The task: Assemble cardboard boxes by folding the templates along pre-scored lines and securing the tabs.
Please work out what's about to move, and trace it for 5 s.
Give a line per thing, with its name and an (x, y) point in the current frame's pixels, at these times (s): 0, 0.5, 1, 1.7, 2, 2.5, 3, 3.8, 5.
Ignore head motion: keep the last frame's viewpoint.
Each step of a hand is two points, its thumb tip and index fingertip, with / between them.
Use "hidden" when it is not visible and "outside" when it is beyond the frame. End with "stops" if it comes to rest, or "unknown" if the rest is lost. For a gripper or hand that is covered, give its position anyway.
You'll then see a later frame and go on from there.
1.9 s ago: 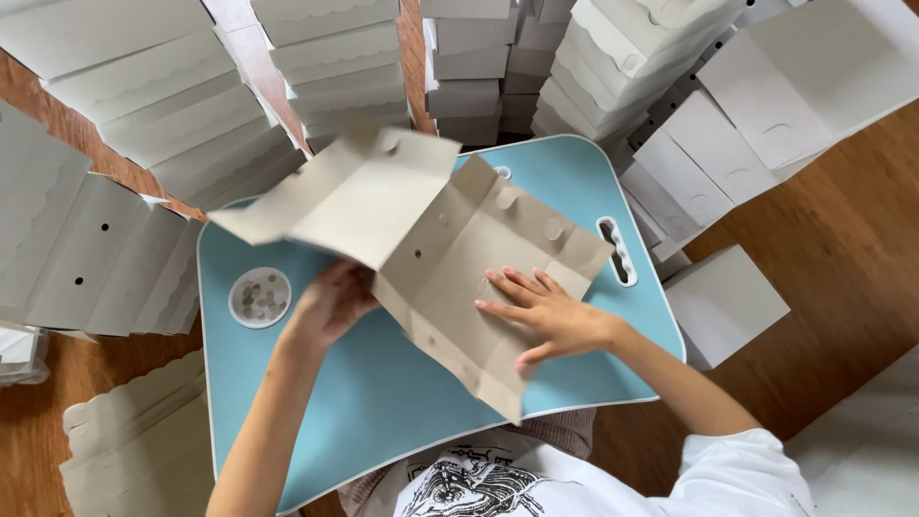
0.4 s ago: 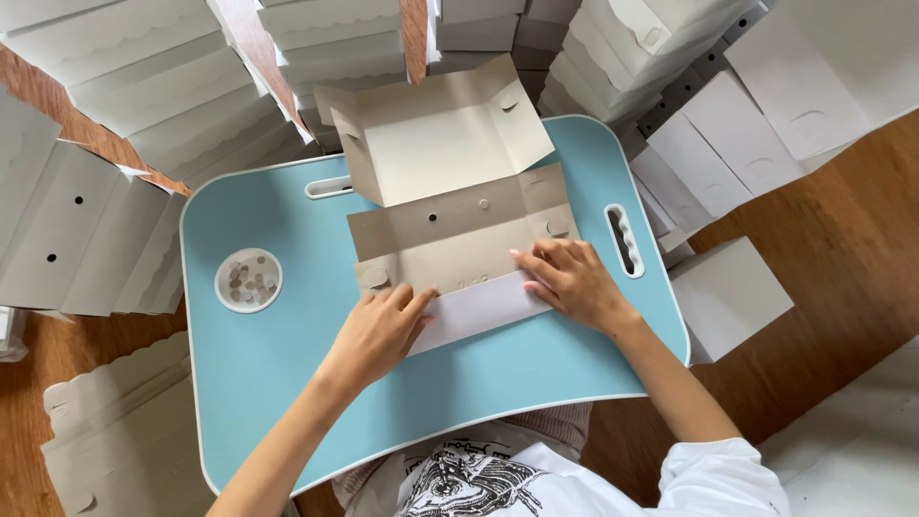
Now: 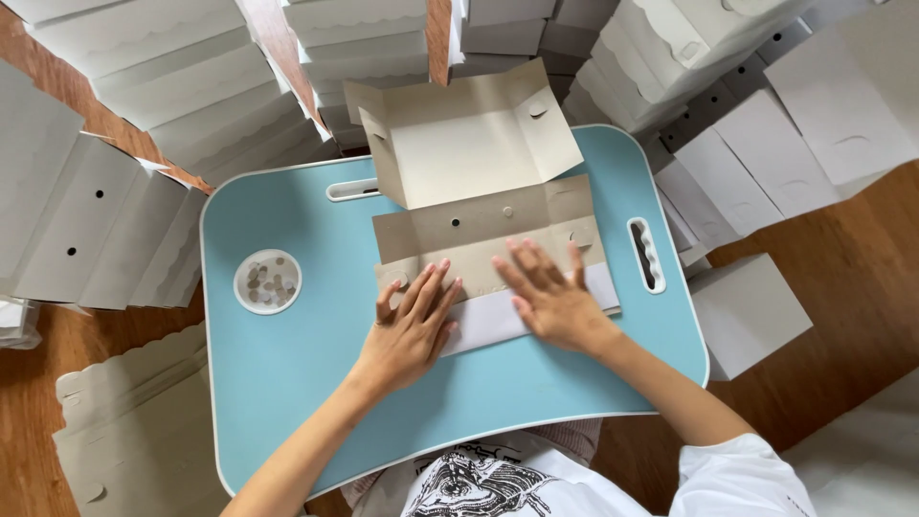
white and tan cardboard box template: (481, 213) (482, 212) (479, 212) (494, 216) (504, 221) (484, 226) (484, 217) (496, 212) (497, 212)
left hand: (452, 322)/(459, 284) (454, 342)/(462, 281) (472, 354)/(456, 274) (474, 359)/(463, 283) (470, 370)/(451, 273) (453, 387)/(439, 284) (422, 372)/(434, 290) (404, 265)/(406, 282) (434, 258)/(431, 211)
right hand: (512, 297)/(494, 258) (486, 330)/(465, 288) (464, 330)/(447, 285) (534, 334)/(520, 284) (432, 415)/(426, 319) (540, 352)/(531, 294) (554, 353)/(551, 283) (586, 232)/(592, 225) (507, 315)/(504, 233)

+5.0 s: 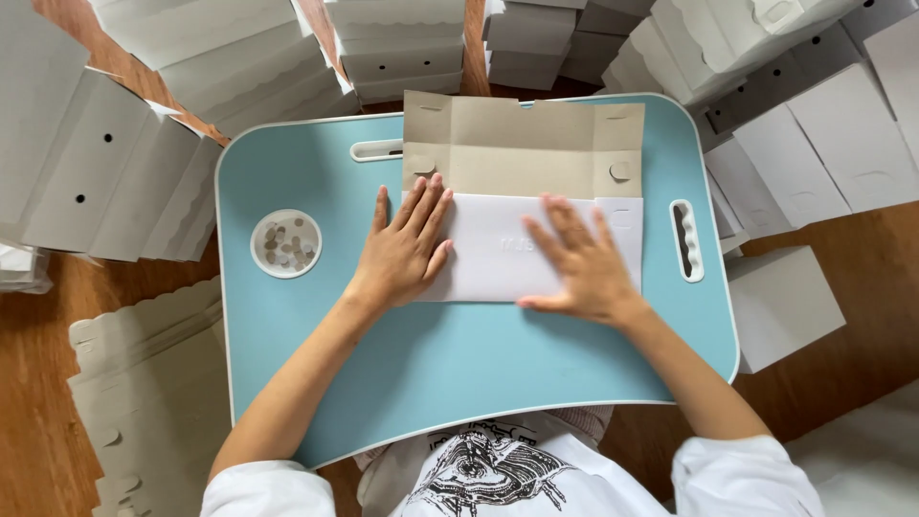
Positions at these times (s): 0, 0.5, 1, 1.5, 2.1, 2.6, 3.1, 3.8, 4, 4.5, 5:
white and tan cardboard box template: (521, 198) (523, 202) (512, 203) (513, 205) (511, 205) (508, 206) (492, 207) (507, 196) (521, 192) (517, 187) (516, 185)
left hand: (450, 243)/(450, 192) (494, 296)/(455, 205) (493, 287)/(455, 204) (500, 296)/(468, 208) (485, 281)/(451, 200) (409, 221)/(365, 176) (329, 223)/(358, 210) (468, 308)/(462, 250) (487, 317)/(487, 259) (491, 314)/(482, 249) (494, 314)/(490, 254)
right hand: (522, 308)/(527, 220) (470, 323)/(465, 222) (552, 307)/(548, 214) (521, 318)/(511, 203) (514, 298)/(512, 208) (543, 297)/(553, 200) (547, 279)/(554, 298) (528, 284)/(515, 223) (566, 212)/(587, 162) (477, 275)/(466, 228) (487, 244)/(489, 192)

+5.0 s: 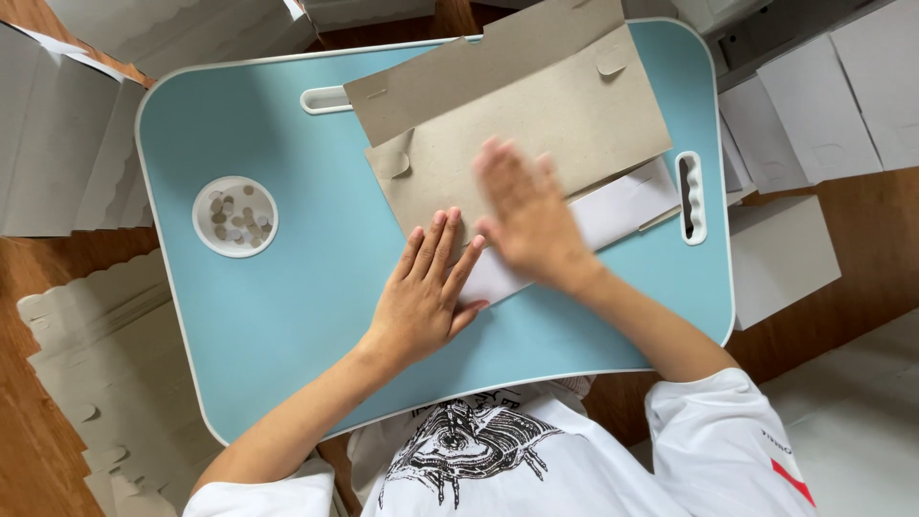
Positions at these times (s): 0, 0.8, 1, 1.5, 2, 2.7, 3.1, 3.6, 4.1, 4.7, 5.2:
white and tan cardboard box template: (513, 152) (513, 165) (526, 176) (536, 173) (528, 179) (521, 156) (496, 158) (416, 152) (442, 156) (415, 142) (389, 151)
left hand: (489, 303)/(483, 237) (482, 306)/(462, 224) (483, 306)/(455, 215) (485, 318)/(453, 173) (501, 315)/(455, 188) (491, 276)/(436, 199) (345, 197)/(347, 192) (230, 268)/(202, 227) (516, 293)/(545, 267) (515, 265)/(551, 233) (467, 173)/(502, 154)
right hand: (478, 220)/(480, 160) (511, 42)/(517, 35) (540, 115)/(550, 116) (474, 172)/(447, 137) (563, 88)/(582, 28) (484, 269)/(471, 210) (498, 321)/(471, 294) (604, 258)/(609, 264) (618, 169)/(631, 138) (538, 164)/(543, 123) (528, 200)/(526, 143)

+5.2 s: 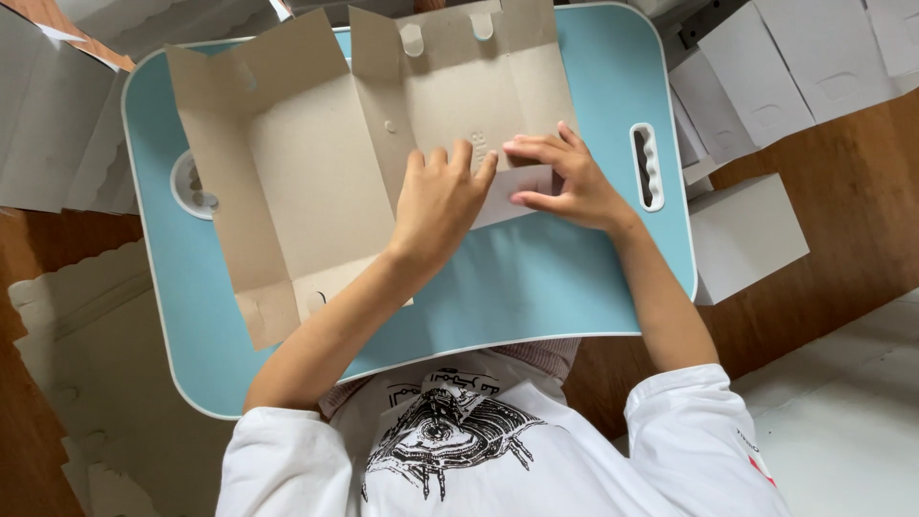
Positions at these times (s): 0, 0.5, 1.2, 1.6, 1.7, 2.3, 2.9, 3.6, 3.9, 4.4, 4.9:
white and tan cardboard box template: (381, 161) (387, 165) (381, 171) (378, 171) (393, 161) (425, 153) (421, 168) (415, 163) (421, 167) (427, 160) (412, 150)
left hand: (453, 181)/(485, 162) (518, 280)/(498, 213) (490, 310)/(450, 225) (457, 315)/(419, 252) (441, 342)/(421, 258) (377, 250)/(344, 186) (361, 258)/(347, 177) (337, 208)/(329, 171) (272, 348)/(268, 274) (282, 253)/(256, 235) (238, 236)/(228, 200)
right hand: (510, 204)/(507, 151) (506, 183)/(495, 134) (472, 203)/(452, 153) (419, 240)/(387, 208) (420, 251)/(392, 211) (455, 264)/(423, 233) (408, 295)/(361, 279) (336, 293)/(297, 275) (333, 278)/(303, 268) (348, 285)/(289, 283) (277, 310)/(253, 272)

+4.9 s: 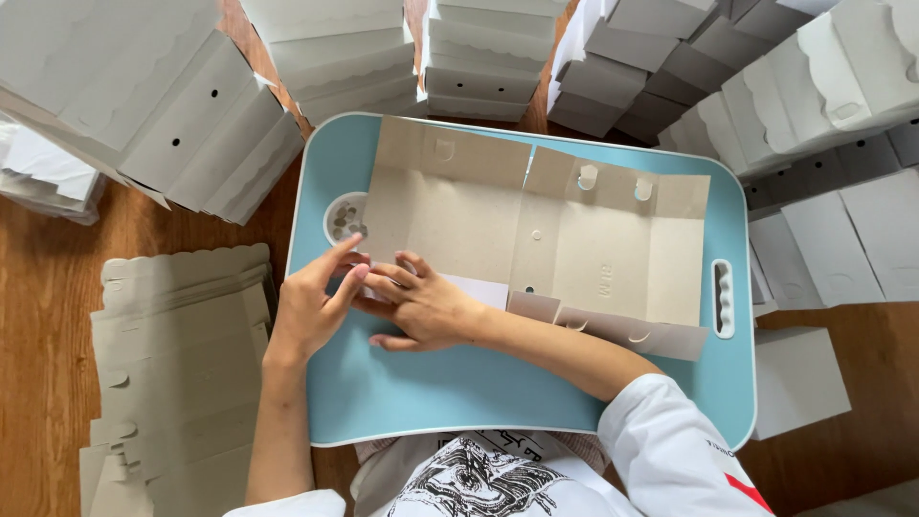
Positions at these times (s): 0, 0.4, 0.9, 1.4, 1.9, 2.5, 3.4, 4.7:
white and tan cardboard box template: (528, 233) (534, 231) (530, 221) (532, 226) (506, 250) (481, 297) (490, 282) (497, 267)
left hand: (366, 269)/(365, 237) (412, 316)/(383, 260) (418, 320)/(378, 261) (443, 258)/(379, 210) (510, 136)/(454, 92) (533, 212)/(518, 137) (559, 213)/(587, 145) (554, 175)/(569, 153)
right hand: (371, 341)/(357, 302) (395, 322)/(388, 292) (455, 329)/(423, 305) (508, 327)/(490, 289) (431, 303)/(434, 261) (630, 225)/(610, 201) (556, 177)/(556, 125) (555, 234)/(560, 189)

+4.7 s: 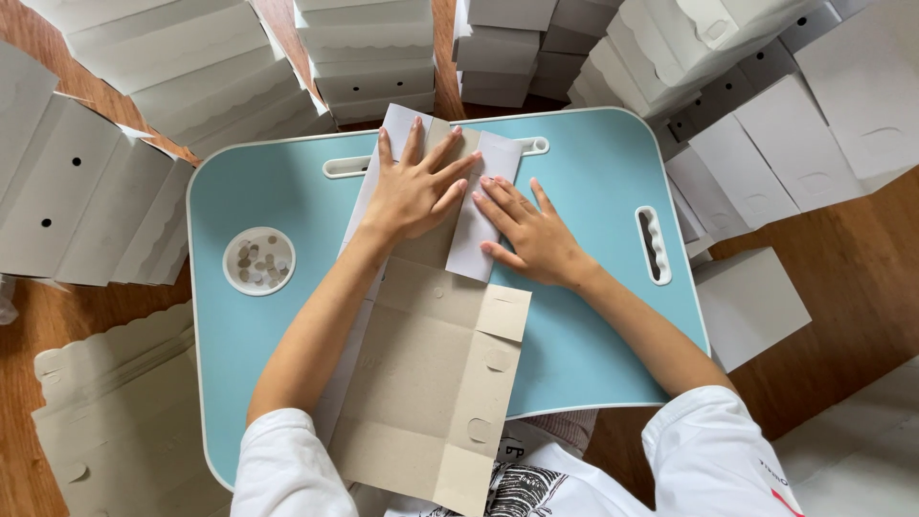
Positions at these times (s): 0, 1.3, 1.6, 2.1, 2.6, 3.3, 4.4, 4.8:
white and tan cardboard box template: (431, 294) (436, 296) (443, 294) (440, 271) (447, 263) (438, 273) (437, 262) (436, 251)
left hand: (465, 186)/(477, 158) (469, 193)/(478, 161) (469, 194)/(471, 164) (472, 182)/(468, 130) (469, 162)/(454, 118) (459, 164)/(458, 129) (461, 155)/(460, 126) (468, 156)/(450, 115)
right hand: (480, 247)/(475, 199) (433, 256)/(463, 168) (438, 233)/(459, 137) (568, 189)/(542, 159) (527, 249)/(487, 211) (443, 293)/(424, 241) (437, 245)/(459, 170) (508, 150)/(495, 115)

